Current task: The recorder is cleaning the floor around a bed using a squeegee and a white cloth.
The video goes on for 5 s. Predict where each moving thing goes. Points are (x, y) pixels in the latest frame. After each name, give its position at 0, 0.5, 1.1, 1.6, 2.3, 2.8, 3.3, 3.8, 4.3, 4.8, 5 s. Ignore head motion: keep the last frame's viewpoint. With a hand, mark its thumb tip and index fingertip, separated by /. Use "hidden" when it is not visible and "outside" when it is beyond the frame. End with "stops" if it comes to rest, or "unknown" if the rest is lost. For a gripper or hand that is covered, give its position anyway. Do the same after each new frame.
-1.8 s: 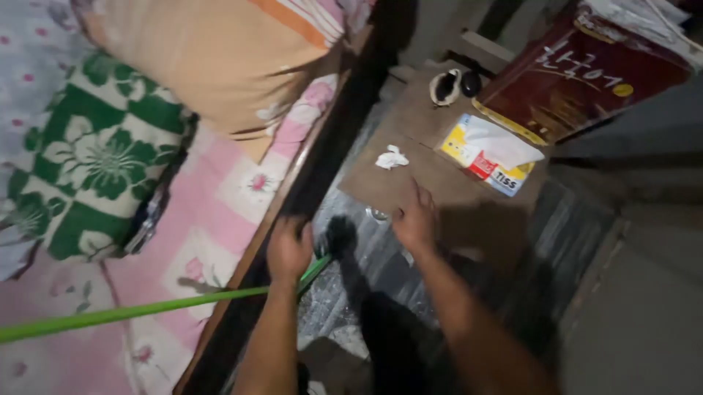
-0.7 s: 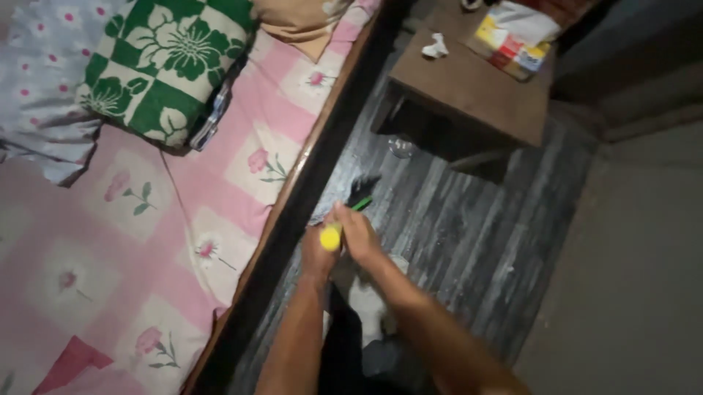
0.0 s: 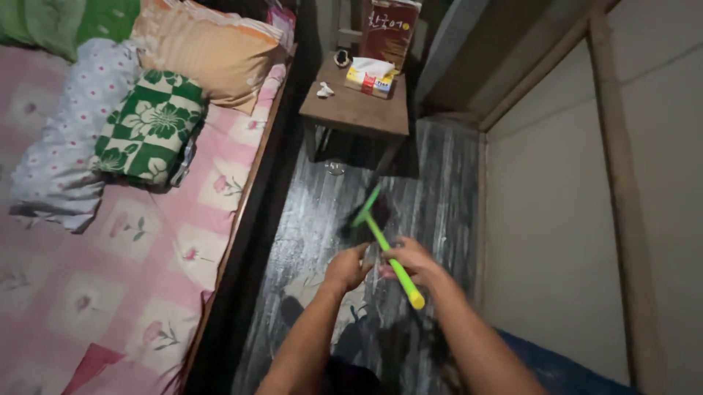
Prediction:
green broom with black bristles: (379, 236) (389, 242) (283, 254) (279, 259) (323, 253) (281, 247) (222, 247) (285, 264) (318, 270) (321, 259) (312, 262)
left hand: (371, 261)/(368, 240) (323, 306)/(319, 292) (245, 312)/(244, 300) (246, 300)/(247, 279) (241, 305)/(241, 285) (252, 304)/(251, 278) (209, 259)/(210, 251) (303, 310)/(303, 284) (324, 316)/(322, 287) (333, 327)/(326, 312) (323, 324)/(314, 306)
right hand: (385, 254)/(391, 239) (378, 288)/(377, 287) (312, 295)/(312, 300) (289, 303)/(289, 307) (313, 304)/(315, 305) (273, 286)/(274, 289) (236, 290)/(240, 284) (292, 289)/(301, 285) (325, 308)/(329, 298) (331, 327)/(330, 314) (333, 319)/(333, 310)

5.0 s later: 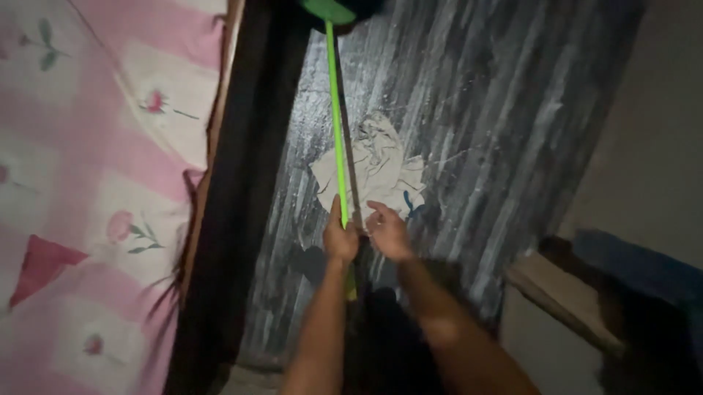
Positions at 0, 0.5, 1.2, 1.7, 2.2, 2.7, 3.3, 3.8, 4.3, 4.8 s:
green broom with black bristles: (337, 126) (345, 144) (343, 153) (371, 125) (500, 40) outside (466, 20) (504, 39) (520, 49) (561, 137)
white cloth: (370, 173) (370, 173) (367, 193) (437, 229) outside outside outside outside outside hidden
left hand: (351, 223)/(338, 196) (352, 216)/(341, 196) (357, 215)/(345, 192) (403, 192)/(397, 169) (494, 163)/(483, 138) (500, 175)/(465, 120) (467, 187)/(454, 138) (505, 203)/(486, 123) (485, 246)/(469, 198) outside/(480, 370)
right hand: (369, 220)/(367, 204) (373, 189)/(377, 173) (372, 189)/(374, 183) (418, 187)/(420, 176) (528, 194)/(525, 165) outside outside (592, 142)/(583, 138) (518, 150)/(482, 138) (464, 147)/(469, 128)

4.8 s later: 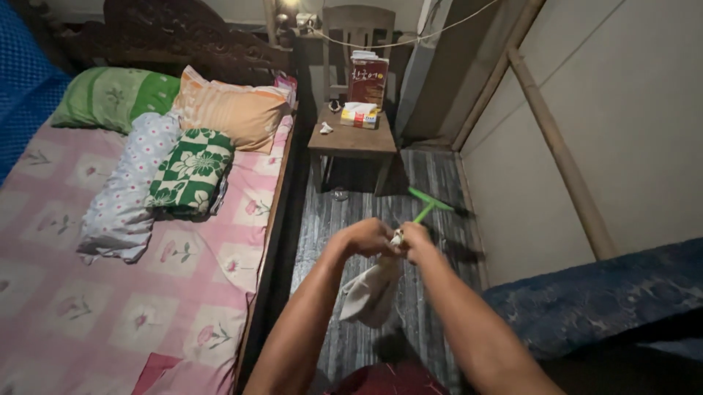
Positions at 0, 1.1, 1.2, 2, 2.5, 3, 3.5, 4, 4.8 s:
green broom with black bristles: (418, 218) (439, 282) (426, 299) (363, 272) (364, 307) (344, 294) (357, 314) (365, 299) (320, 308)
white cloth: (371, 290) (314, 265) (309, 275) (322, 308) (297, 291) (292, 311) (309, 314) (291, 319) (308, 324)
left hand: (396, 253)/(393, 252) (317, 278)/(317, 274) (314, 289)/(315, 285) (316, 305)/(317, 302) (300, 303)/(300, 300) (299, 306)/(297, 304) (300, 312)/(300, 311) (303, 314)/(305, 312) (306, 311)/(306, 308)
right hand: (391, 230)/(391, 225) (425, 315)/(423, 314) (416, 324)/(414, 324) (381, 308)/(380, 309) (380, 326)/(381, 332) (376, 325)/(377, 329) (362, 339)/(365, 341) (394, 333)/(396, 339) (362, 338)/(364, 341)

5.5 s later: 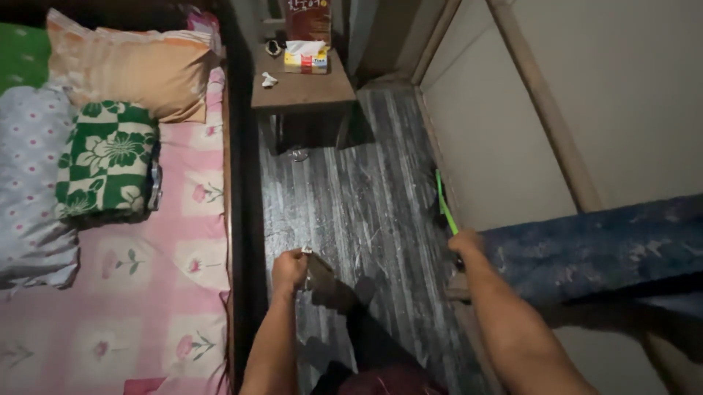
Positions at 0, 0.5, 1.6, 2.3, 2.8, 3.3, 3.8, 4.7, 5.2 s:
green broom with black bristles: (448, 216) (406, 178) (380, 164) (376, 163) (319, 203) (392, 159) (300, 205) (312, 211) (346, 190)
white cloth: (320, 276) (331, 212) (316, 197) (292, 220) (317, 209) (307, 214) (318, 208) (304, 207) (291, 226)
left hand: (305, 254)/(305, 251) (317, 224)/(313, 225) (303, 202)/(300, 204) (302, 207)/(300, 209) (301, 209)/(300, 209) (308, 203)/(306, 205) (307, 203)/(305, 205) (299, 214)/(298, 217) (292, 219)/(290, 221)
right hand: (453, 241)/(459, 237) (410, 202)/(412, 203) (391, 191)/(395, 188) (395, 183)/(400, 180) (344, 218)/(346, 216) (406, 184)/(410, 183) (333, 218)/(338, 216) (339, 229)/(343, 228) (385, 197)/(390, 196)

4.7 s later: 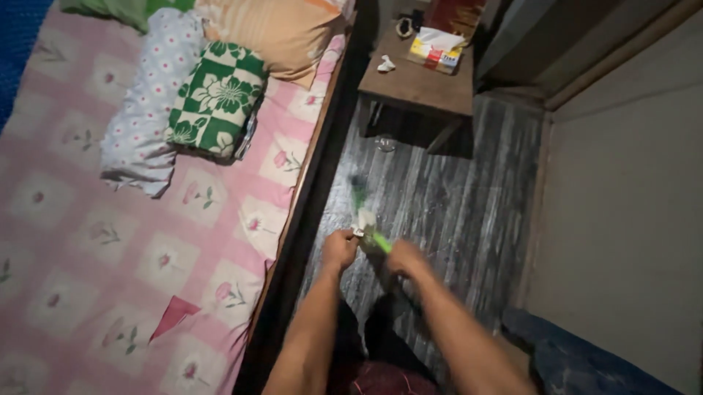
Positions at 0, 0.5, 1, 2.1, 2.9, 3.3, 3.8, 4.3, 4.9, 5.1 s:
green broom with black bristles: (371, 228) (415, 221) (383, 222) (567, 157) (520, 134) (548, 105) (514, 145) (564, 106) (530, 148) (563, 126)
white cloth: (366, 228) (346, 244) (375, 242) (460, 185) (453, 136) (463, 152) (467, 156) (453, 140) (464, 139) (468, 141)
left hand: (359, 236)/(356, 235) (349, 238)/(347, 237) (357, 254)/(355, 251) (443, 189)/(437, 188) (473, 153)/(470, 155) (473, 154)/(470, 155) (473, 166)/(471, 167) (469, 153)/(464, 160) (478, 148)/(475, 158) (476, 149)/(476, 150)
right hand: (392, 260)/(396, 259) (456, 248)/(461, 247) (400, 260)/(402, 253) (571, 211)/(568, 212) (543, 157)/(544, 158) (557, 139)/(562, 139) (548, 164)/(548, 167) (567, 137)/(568, 143) (584, 158)/(586, 163) (606, 147)/(603, 154)

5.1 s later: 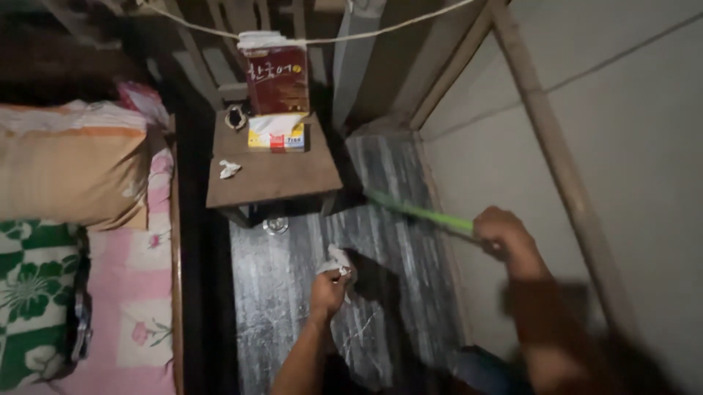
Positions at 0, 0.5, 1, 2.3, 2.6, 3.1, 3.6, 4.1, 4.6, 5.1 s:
green broom with black bristles: (428, 215) (392, 202) (428, 257) (322, 336) (309, 316) (275, 346) (263, 341) (178, 322) (186, 238) (195, 324)
white cloth: (337, 266) (334, 259) (336, 287) outside outside outside outside outside (141, 362) outside
left hand: (347, 274)/(349, 272) (341, 274)/(341, 270) (347, 294)/(348, 298) outside outside outside outside outside (161, 390)/(166, 382) outside
right hand: (474, 231)/(474, 237) (412, 234)/(412, 230) (472, 277)/(484, 280) (361, 377)/(363, 368) (340, 363)/(345, 355) (306, 379)/(314, 367) (293, 380)/(300, 367) (216, 377)/(220, 353) (213, 276)/(220, 267) (233, 363)/(238, 348)

